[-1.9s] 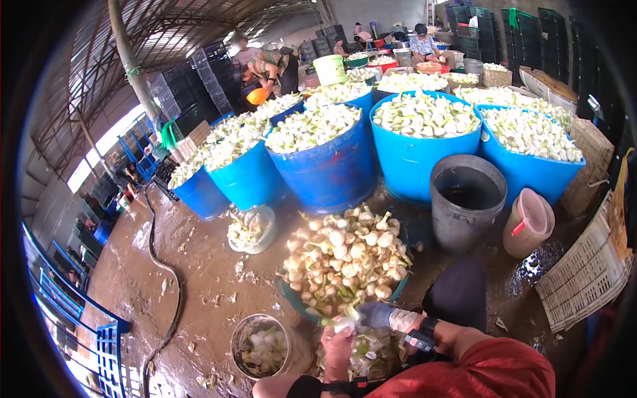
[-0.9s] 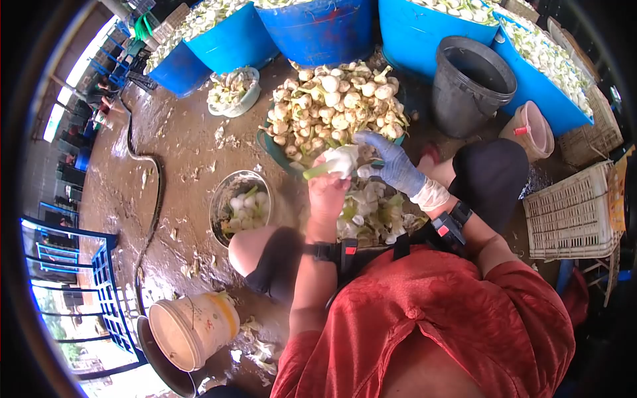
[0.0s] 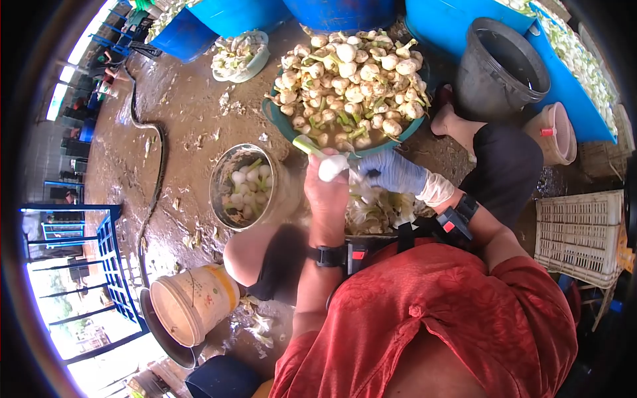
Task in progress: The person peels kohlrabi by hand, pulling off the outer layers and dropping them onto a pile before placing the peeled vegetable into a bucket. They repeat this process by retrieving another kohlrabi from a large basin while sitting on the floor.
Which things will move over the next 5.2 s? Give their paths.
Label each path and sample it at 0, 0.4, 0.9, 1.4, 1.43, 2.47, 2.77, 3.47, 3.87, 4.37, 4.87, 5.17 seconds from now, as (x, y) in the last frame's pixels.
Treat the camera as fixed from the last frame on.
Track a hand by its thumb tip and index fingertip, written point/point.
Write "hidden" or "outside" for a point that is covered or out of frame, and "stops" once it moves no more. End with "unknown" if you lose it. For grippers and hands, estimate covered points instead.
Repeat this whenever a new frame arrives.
white bulb with green stalk: (331, 167) (346, 158) (356, 155) (346, 138) (348, 137) hidden hidden hidden hidden hidden hidden hidden
white bulb with green stalk: hidden hidden hidden hidden hidden hidden hidden hidden hidden (357, 146) (358, 147) (343, 153)
left hand: (308, 157)/(326, 151) (333, 146)/(348, 142) (340, 140)/(355, 138) (329, 122)/(346, 123) (329, 121)/(346, 122) (375, 132)/(384, 133) (377, 131)/(384, 134) (367, 135)/(368, 135) (374, 134)/(376, 134) (373, 155)/(355, 136) (370, 154)/(364, 140) (351, 161)/(351, 151)
right hand: (366, 182)/(362, 179) (365, 170)/(358, 141) (372, 152)/(369, 143) (379, 192)/(380, 189) (382, 194)/(382, 190) outside (437, 85)/(439, 88) (432, 104)/(433, 105) (427, 59)/(425, 61) (356, 127)/(366, 133) (359, 136)/(360, 138) (349, 147)/(355, 145)

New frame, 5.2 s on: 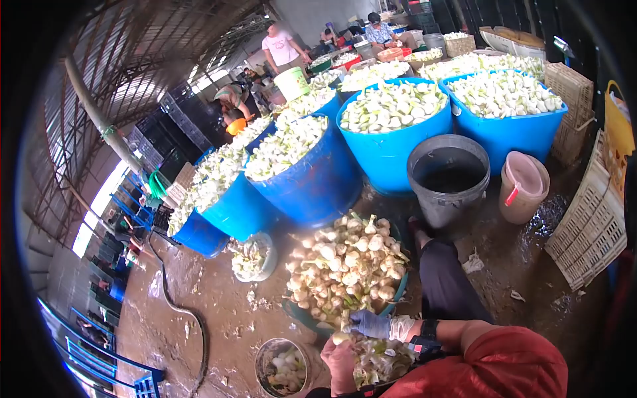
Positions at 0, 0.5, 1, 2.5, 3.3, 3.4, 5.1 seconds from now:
white bulb with green stalk: (341, 337) (339, 343) (343, 340) (351, 340) (343, 349) (363, 355) hidden
left hand: (346, 342)/(345, 335) (330, 342)/(339, 335) (343, 345)/(350, 342) (355, 345)/(350, 333) (328, 347)/(339, 342) (360, 349)/(364, 350) (344, 331)/(341, 325)
right hand: (344, 331)/(350, 328) (342, 345)/(337, 335) (353, 334)/(351, 332) (363, 331)/(361, 328) (361, 347)/(348, 330) (357, 342)/(341, 336) (355, 320)/(357, 319)

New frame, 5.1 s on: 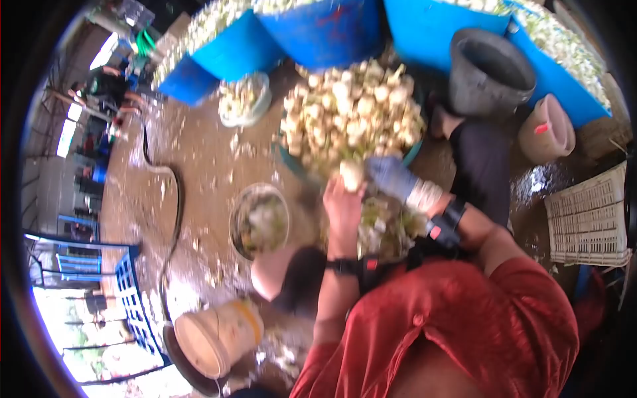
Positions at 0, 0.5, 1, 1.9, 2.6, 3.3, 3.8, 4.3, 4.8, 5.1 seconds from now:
white bulb with green stalk: (351, 174) (365, 163) (365, 177) (347, 186) (351, 178) (358, 188) (365, 198) (359, 210) (366, 209) (357, 214)
left hand: (353, 179)/(349, 172) (348, 181)/(358, 191) (371, 182)/(361, 169) (356, 192)/(349, 180) (358, 183)/(342, 171) (335, 181)/(351, 173) (370, 193)/(369, 185) (356, 201)/(360, 197) (359, 212)/(369, 194) (341, 212)/(363, 193)
right hand: (367, 169)/(368, 170) (379, 161)/(376, 156) (376, 174)/(374, 165) (358, 187)/(363, 181) (365, 174)/(369, 170) (378, 180)/(373, 173) (376, 195)/(374, 190) (368, 199)/(367, 197) (383, 185)/(377, 189) (402, 170)/(396, 163)

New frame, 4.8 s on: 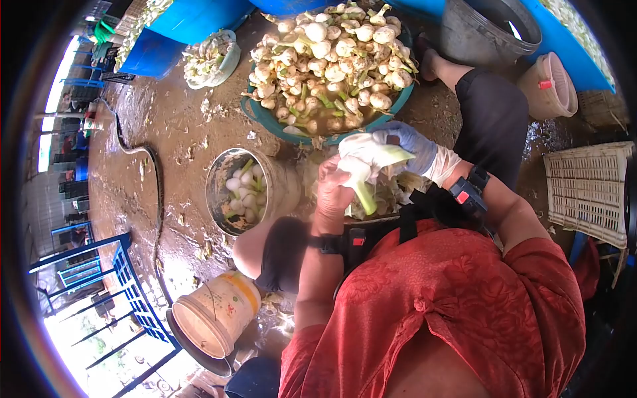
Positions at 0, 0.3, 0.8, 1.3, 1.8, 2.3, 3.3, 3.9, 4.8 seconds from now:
white bulb with green stalk: (354, 169) (344, 176) (352, 148) outside hidden hidden hidden hidden hidden
white bulb with green stalk: hidden hidden hidden hidden (312, 109) (312, 109) (317, 125) (315, 145) (326, 140)
left hand: (347, 173)/(357, 149) (323, 175)/(349, 149) (349, 142)/(347, 135) (358, 141)/(365, 151) (374, 157)/(372, 152) (363, 149)/(359, 146) (331, 128)/(320, 117) (335, 146)/(314, 135) (311, 138)/(328, 133)
right hand: (374, 139)/(367, 144) (398, 119)/(389, 111) (371, 161)/(376, 164) outside (350, 108)/(357, 100) (342, 120)/(339, 105) (346, 112)/(345, 109) (336, 132)/(341, 131) (344, 141)/(346, 131)

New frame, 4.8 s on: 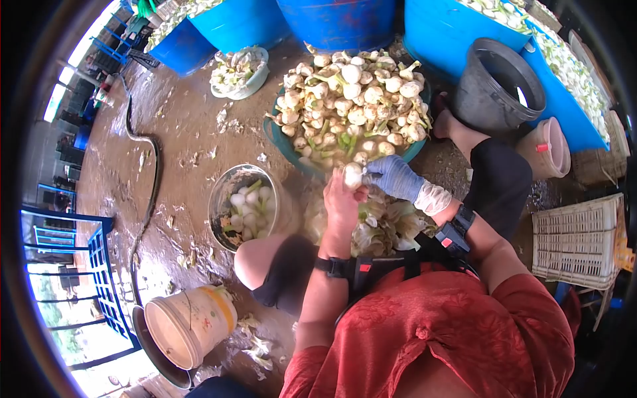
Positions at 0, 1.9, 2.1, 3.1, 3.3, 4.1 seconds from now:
white bulb with green stalk: (353, 175) (381, 192) (400, 148) hidden hidden hidden
left hand: (336, 171)/(351, 170) (365, 182)/(361, 184) (359, 175)/(363, 183) (365, 187)/(364, 184) (359, 183)/(359, 182) (359, 175)/(350, 164)
right hand: (364, 179)/(366, 171) (390, 207)/(387, 206) (420, 128)/(411, 135) (356, 167)/(358, 167) (366, 164)/(368, 163) (363, 150)/(364, 169)

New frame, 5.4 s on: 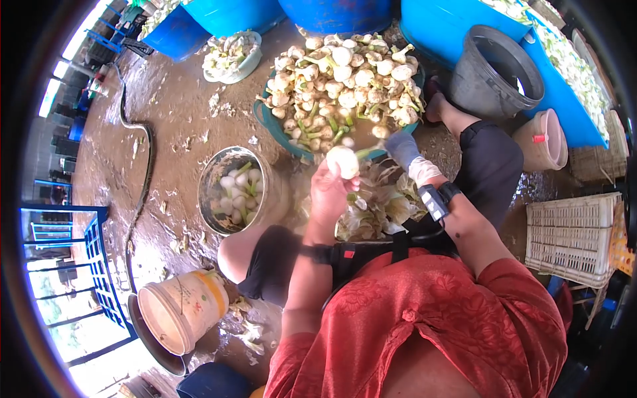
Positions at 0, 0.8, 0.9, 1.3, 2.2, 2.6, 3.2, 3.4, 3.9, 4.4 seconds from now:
white bulb with green stalk: (342, 162) (350, 175) (353, 175) (356, 173) (359, 168) (358, 190) (386, 134) outside hidden hidden
left hand: (336, 162)/(345, 156) (354, 170)/(358, 167) (360, 174)/(358, 166) (365, 172)/(363, 167) (365, 174)/(369, 172) (350, 181)/(373, 169) (349, 157)/(354, 156) (355, 154)/(361, 164) (380, 193)/(371, 178) (331, 158)/(335, 163)
right hand: (383, 145)/(386, 147) (363, 174)/(358, 171) (365, 174)/(360, 173) (370, 171)/(368, 169) (374, 176)/(364, 169) (403, 145)/(399, 143) (396, 149)/(391, 154) (448, 11)/(441, 10) (345, 139)/(342, 128) (338, 141)/(338, 135)

